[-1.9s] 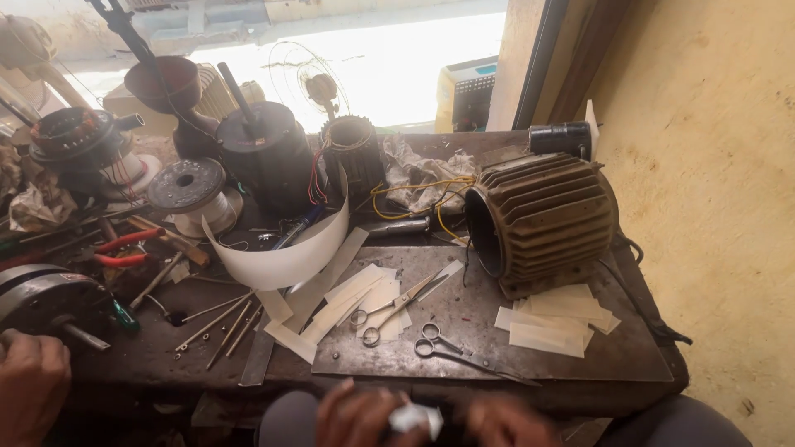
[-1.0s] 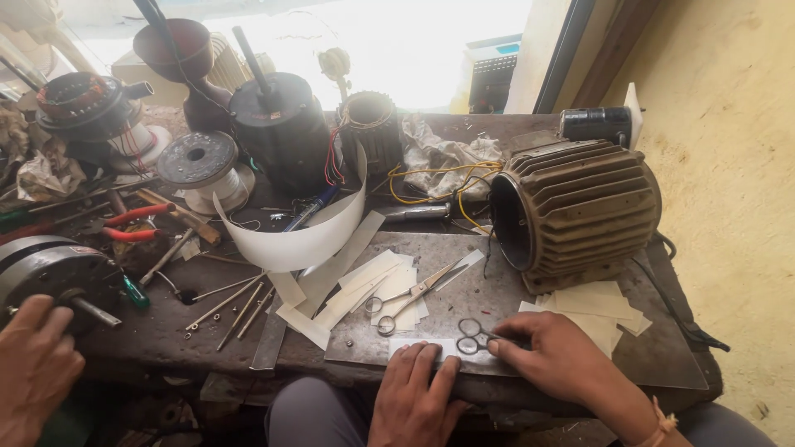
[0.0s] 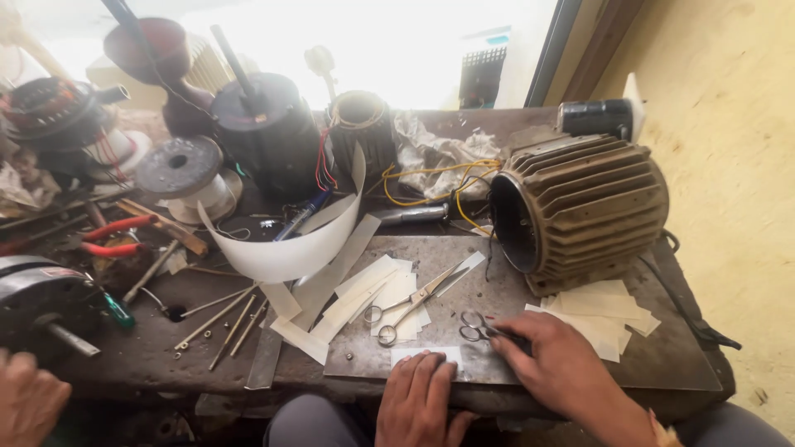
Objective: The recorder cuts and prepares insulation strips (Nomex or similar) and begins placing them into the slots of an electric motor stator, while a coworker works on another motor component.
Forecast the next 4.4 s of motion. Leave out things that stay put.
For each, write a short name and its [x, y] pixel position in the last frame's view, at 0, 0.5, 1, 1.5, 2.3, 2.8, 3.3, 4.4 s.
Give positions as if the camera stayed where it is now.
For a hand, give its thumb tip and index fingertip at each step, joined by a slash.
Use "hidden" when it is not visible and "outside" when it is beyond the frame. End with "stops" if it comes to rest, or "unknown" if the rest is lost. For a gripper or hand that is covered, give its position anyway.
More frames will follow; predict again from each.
dark-handled steel scissors: [499, 333] [487, 412] [495, 410] [495, 434] [547, 421] [578, 413] [511, 364] [493, 413]
white insulation strip: [426, 356] hidden hidden hidden [477, 406] [438, 370] [436, 367] hidden
left hand: [471, 416]/[452, 365] [472, 431]/[461, 364] [472, 431]/[465, 365] [461, 427]/[464, 373] [282, 404]/[281, 403] [461, 405]/[465, 372] [480, 424]/[468, 383] [54, 326]/[54, 312]
right hand: [498, 346]/[494, 328] [509, 416]/[477, 380] [519, 414]/[482, 375] [519, 434]/[487, 404] unknown

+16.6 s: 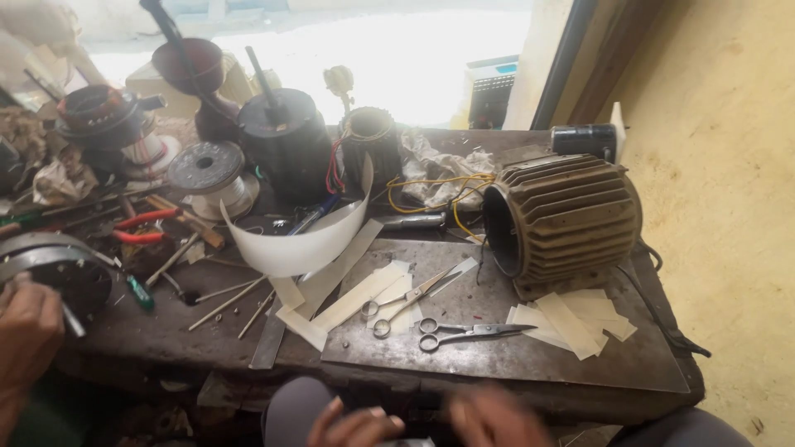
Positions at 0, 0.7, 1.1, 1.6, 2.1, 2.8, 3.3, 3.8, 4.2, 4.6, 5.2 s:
dark-handled steel scissors: [467, 332] [457, 339] [512, 326] [469, 341] [469, 331] [478, 346] [459, 384] [466, 382] [506, 395] [499, 422] [530, 413]
white insulation strip: [410, 443] [408, 386] [407, 351] [404, 351] [407, 350] [442, 348] hidden hidden hidden [455, 416] [438, 357]
left hand: [400, 442]/[397, 428] [406, 352]/[411, 338] [441, 392]/[434, 359] [443, 401]/[437, 359] [441, 394]/[434, 357] [451, 404]/[433, 322] [443, 398]/[440, 334] [442, 401]/[442, 345] [445, 399]/[451, 357] [453, 416]/[454, 400] [430, 341]/[445, 333]

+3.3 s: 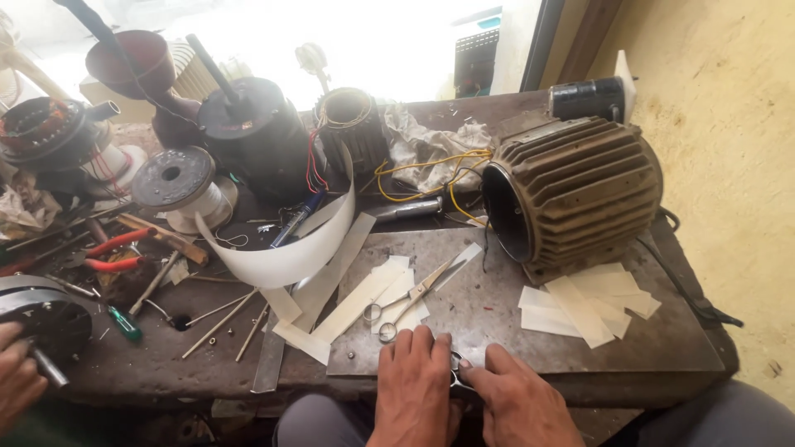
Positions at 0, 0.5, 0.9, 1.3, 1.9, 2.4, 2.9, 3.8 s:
dark-handled steel scissors: [470, 382] [476, 378] [519, 385] [515, 409] [544, 397] [498, 336] [497, 340] [491, 358]
white insulation strip: hidden hidden hidden [469, 416] [444, 365] [442, 350] [429, 348] hidden
left hand: [454, 407]/[443, 339] [453, 413]/[446, 352] [457, 408]/[458, 364] [466, 419]/[467, 401] [433, 349]/[449, 337] [474, 408]/[465, 360] [476, 395]/[460, 358] [480, 420]/[458, 334]
right hand: [492, 393]/[462, 366] [502, 408]/[467, 372] [533, 418]/[506, 372] [500, 426]/[489, 413] [546, 400]/[541, 395] [492, 346]/[493, 330] [483, 341]/[485, 327] [514, 389]/[482, 352]

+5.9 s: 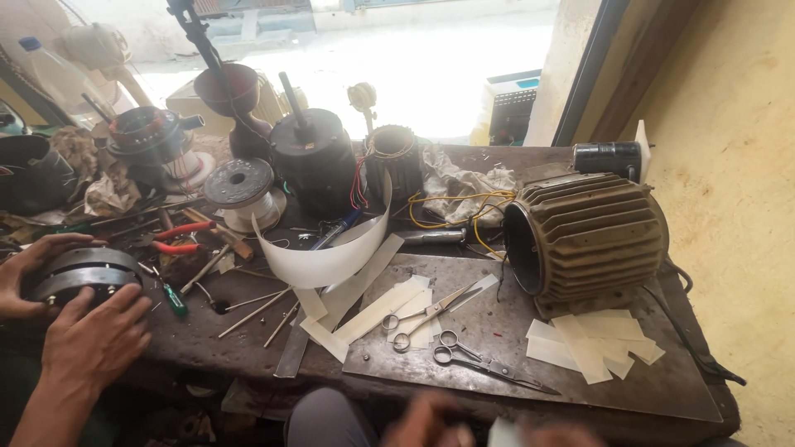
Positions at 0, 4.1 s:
white insulation strip: [504, 435] [462, 418]
left hand: [90, 293]/[138, 288] [266, 332]/[266, 340]

